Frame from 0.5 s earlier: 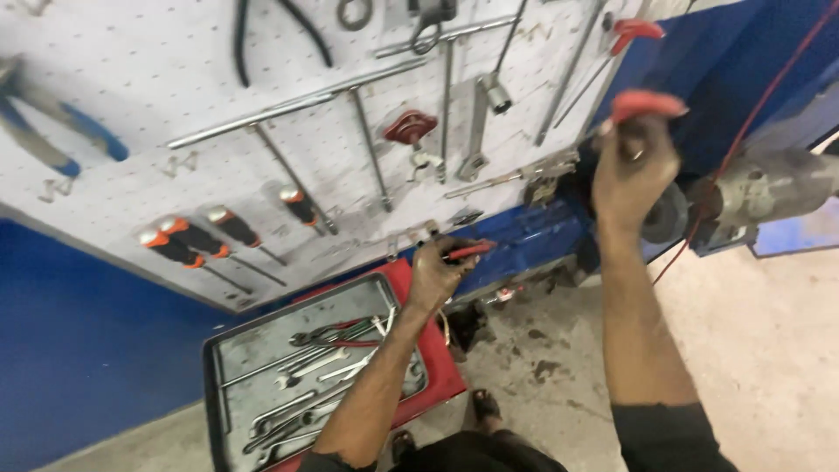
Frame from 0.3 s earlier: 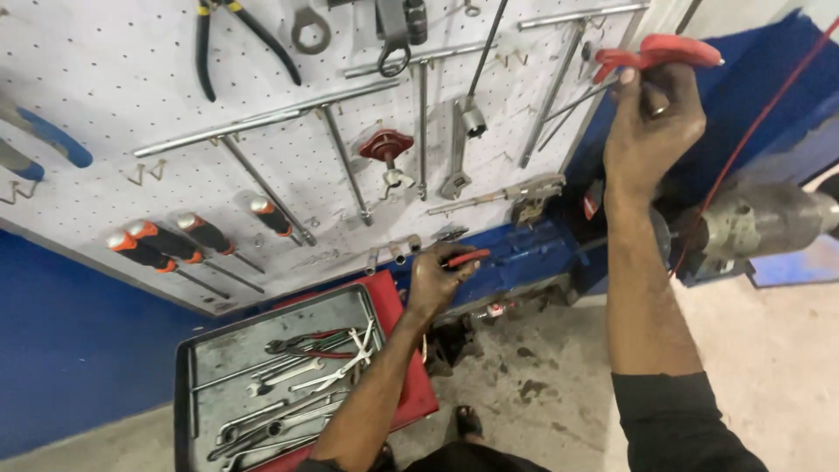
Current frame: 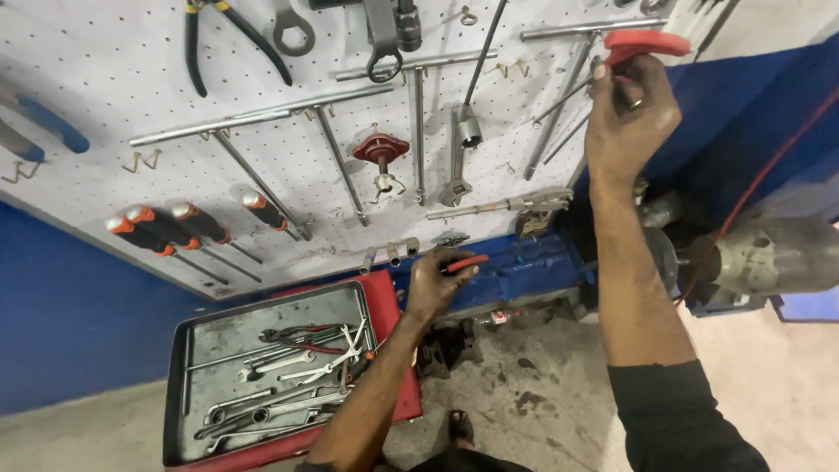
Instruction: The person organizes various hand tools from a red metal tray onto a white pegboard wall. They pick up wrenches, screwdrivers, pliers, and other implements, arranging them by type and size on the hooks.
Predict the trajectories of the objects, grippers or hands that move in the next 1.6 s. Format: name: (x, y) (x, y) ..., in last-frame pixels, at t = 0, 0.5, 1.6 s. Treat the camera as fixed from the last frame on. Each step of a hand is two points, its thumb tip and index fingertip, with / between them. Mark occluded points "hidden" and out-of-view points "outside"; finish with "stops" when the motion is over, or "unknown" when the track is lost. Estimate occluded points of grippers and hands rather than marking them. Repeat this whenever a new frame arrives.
red T-handle hex key: (644, 46) (562, 90) (546, 108)
red T-handle hex key: (465, 264) (472, 258) (488, 193)
left hand: (477, 271)/(471, 255) (485, 266)/(478, 252) (503, 196)/(492, 185)
right hand: (603, 58)/(609, 70) (542, 108)/(554, 106) (517, 168)/(513, 180)

